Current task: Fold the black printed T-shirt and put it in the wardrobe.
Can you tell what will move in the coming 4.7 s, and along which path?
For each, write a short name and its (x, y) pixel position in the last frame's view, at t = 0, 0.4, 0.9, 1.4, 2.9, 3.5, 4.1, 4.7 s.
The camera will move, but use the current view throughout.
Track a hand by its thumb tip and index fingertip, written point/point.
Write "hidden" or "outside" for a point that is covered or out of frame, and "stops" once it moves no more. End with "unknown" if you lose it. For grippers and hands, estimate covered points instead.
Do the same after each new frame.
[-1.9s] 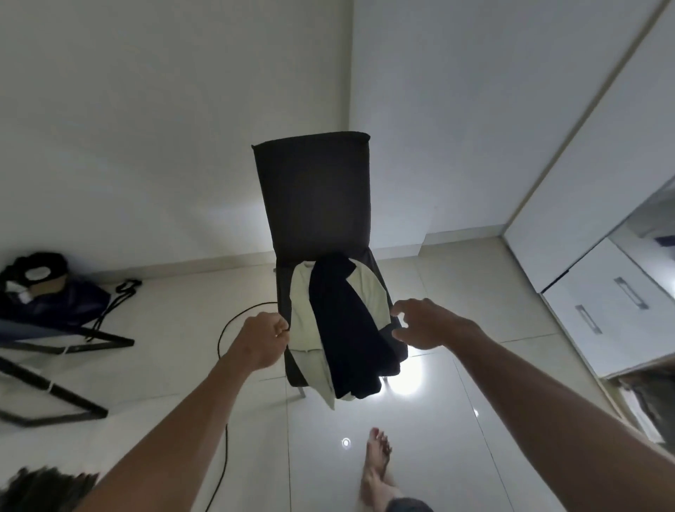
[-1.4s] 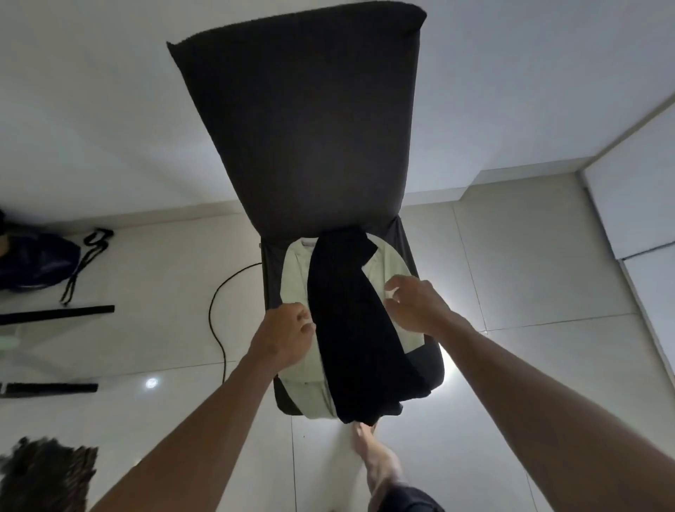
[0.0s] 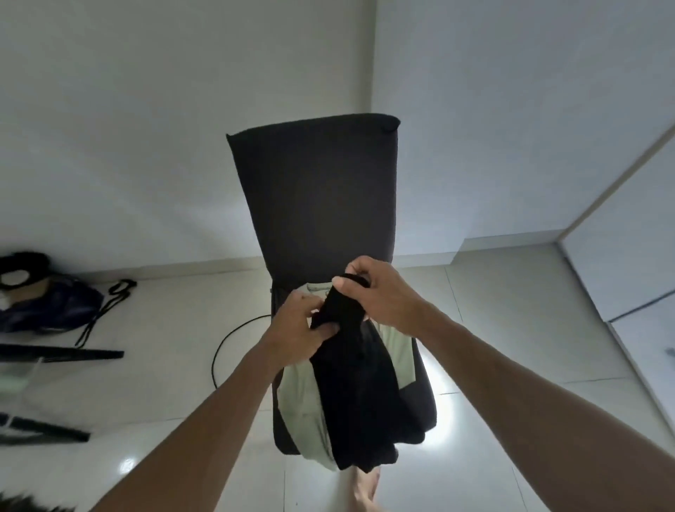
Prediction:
black cat-print T-shirt: (359, 380) outside hidden hidden hidden hidden hidden hidden
left hand: (335, 327)/(338, 317) outside unknown

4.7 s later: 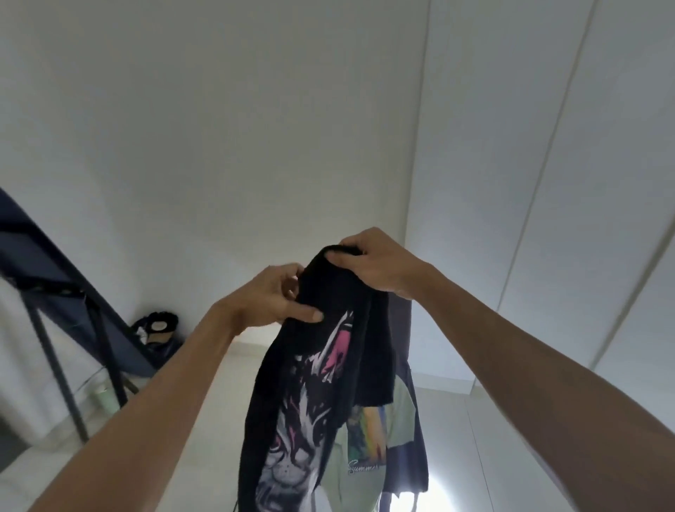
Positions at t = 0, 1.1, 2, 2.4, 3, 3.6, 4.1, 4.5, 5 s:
black cat-print T-shirt: (311, 380) (361, 346) outside outside outside outside (368, 409) (366, 418) (365, 428)
left hand: (319, 318)/(315, 294) (269, 275)/(266, 278) (255, 371)/(257, 378) (178, 434)/(183, 429) (128, 462)/(144, 452) (242, 436)/(245, 438) (315, 370)/(315, 373) (323, 364)/(322, 367) (324, 371)/(320, 369)
right hand: (326, 253)/(340, 274) (470, 258)/(479, 273) (598, 392)/(585, 398) (600, 473)/(583, 472) (495, 511)/outside (438, 439)/(438, 448) (417, 362)/(419, 367) (411, 367)/(411, 369) (403, 375)/(405, 369)

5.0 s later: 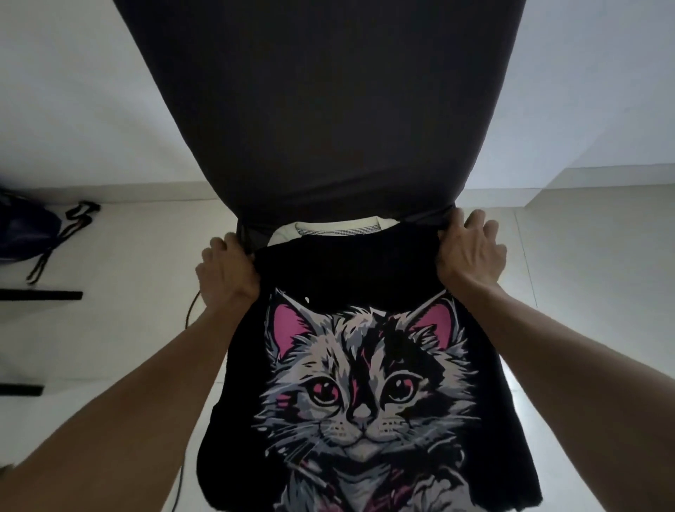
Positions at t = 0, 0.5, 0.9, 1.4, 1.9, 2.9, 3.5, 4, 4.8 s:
black cat-print T-shirt: (362, 391) (354, 384) (339, 372) (341, 393) (326, 395) (325, 410) (366, 387) (366, 378) (364, 361)
left hand: (245, 259)/(235, 254) (338, 321)/(349, 282) (329, 334)/(342, 290) (275, 431)/(317, 402) (205, 449)/(213, 446) (217, 368)/(240, 374) (313, 314)/(344, 315) (342, 315)/(356, 301) (317, 291)/(342, 238)
right hand: (448, 238)/(455, 220) (385, 319)/(414, 292) (376, 371)/(421, 363) (277, 491)/(325, 487) (187, 477)/(207, 498) outside outside outside (359, 334)/(375, 353)

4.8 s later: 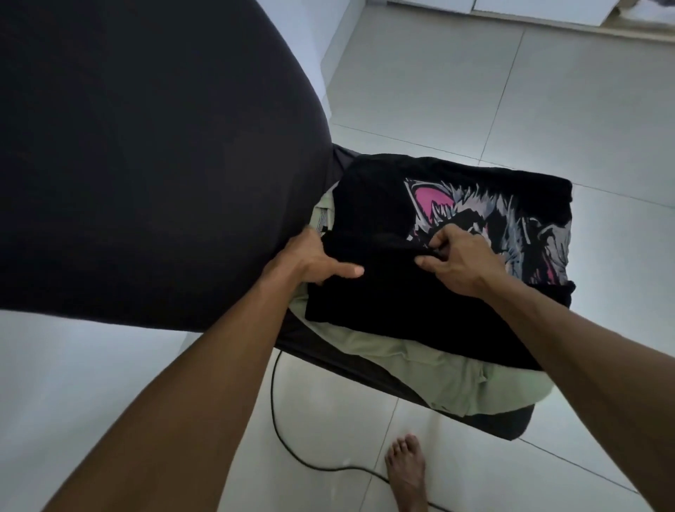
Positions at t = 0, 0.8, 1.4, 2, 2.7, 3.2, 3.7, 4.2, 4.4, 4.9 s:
black cat-print T-shirt: (438, 259) (450, 268) (452, 264) (459, 261) (455, 266) (435, 266) (437, 263) (442, 260) (439, 260) (445, 259)
left hand: (366, 273)/(319, 242) (348, 287)/(337, 271) (432, 264)/(430, 252) (430, 264)/(429, 252) (389, 293)/(372, 276) (358, 295)/(345, 292) (321, 284)/(312, 297) (396, 268)/(385, 258) (393, 258)/(380, 252) (369, 233)/(368, 219)
right hand: (413, 256)/(433, 249) (453, 280)/(468, 269) (567, 307)/(570, 301) (577, 273)/(582, 271) (387, 261)/(387, 218) (387, 199)/(390, 199) (387, 193)/(388, 190) (423, 222)/(432, 211) (423, 223)/(427, 207) (431, 245)/(408, 236)

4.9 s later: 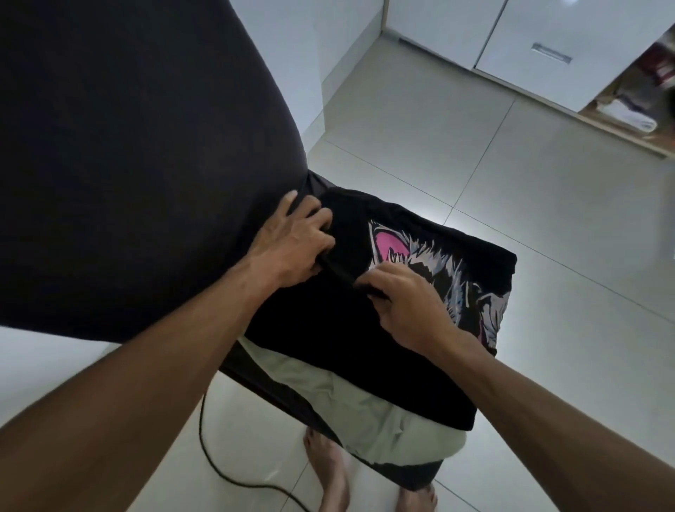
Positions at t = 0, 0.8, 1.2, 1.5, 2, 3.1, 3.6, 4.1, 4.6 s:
black cat-print T-shirt: (385, 311) (384, 310) (376, 308) (385, 305) (389, 308) (415, 318) (397, 325) (388, 320) (389, 318)
left hand: (320, 270)/(323, 256) (313, 273)/(318, 263) (376, 286)/(386, 258) (404, 280)/(409, 245) (458, 238)/(436, 205) (409, 236)/(407, 235) (349, 280)/(345, 280) (334, 294)/(350, 278) (363, 315)/(343, 292)
right hand: (374, 295)/(355, 283) (378, 305)/(381, 305) (426, 286)/(427, 273) (457, 280)/(472, 252) (489, 245)/(493, 242) (547, 332)/(539, 322) (509, 361)/(515, 351) (480, 369)/(479, 359) (446, 346)/(458, 329)

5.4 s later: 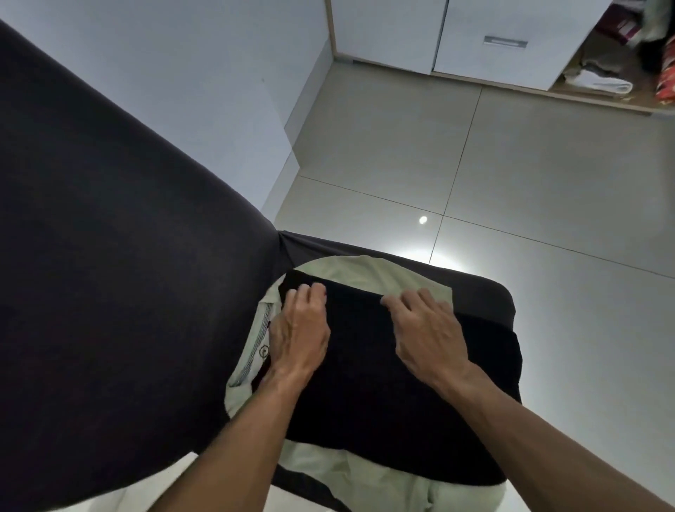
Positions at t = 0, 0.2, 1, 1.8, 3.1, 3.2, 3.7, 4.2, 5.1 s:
black cat-print T-shirt: (390, 375) (384, 377) (376, 382) (384, 382) (384, 383) (383, 382) (380, 374) (397, 377) (397, 379)
left hand: (320, 295)/(319, 291) (330, 317)/(323, 292) (305, 404)/(296, 388) (304, 337)/(300, 334) (338, 337)/(326, 321) (350, 351)/(339, 324) (463, 414)/(451, 379) (503, 392)/(470, 374) (526, 405)/(501, 426)
right hand: (402, 331)/(389, 303) (382, 330)/(371, 298) (331, 389)/(346, 382) (363, 348)/(364, 345) (394, 351)/(416, 349) (392, 372)/(415, 362) (487, 407)/(498, 386) (533, 465)/(519, 435) (527, 348)/(523, 350)

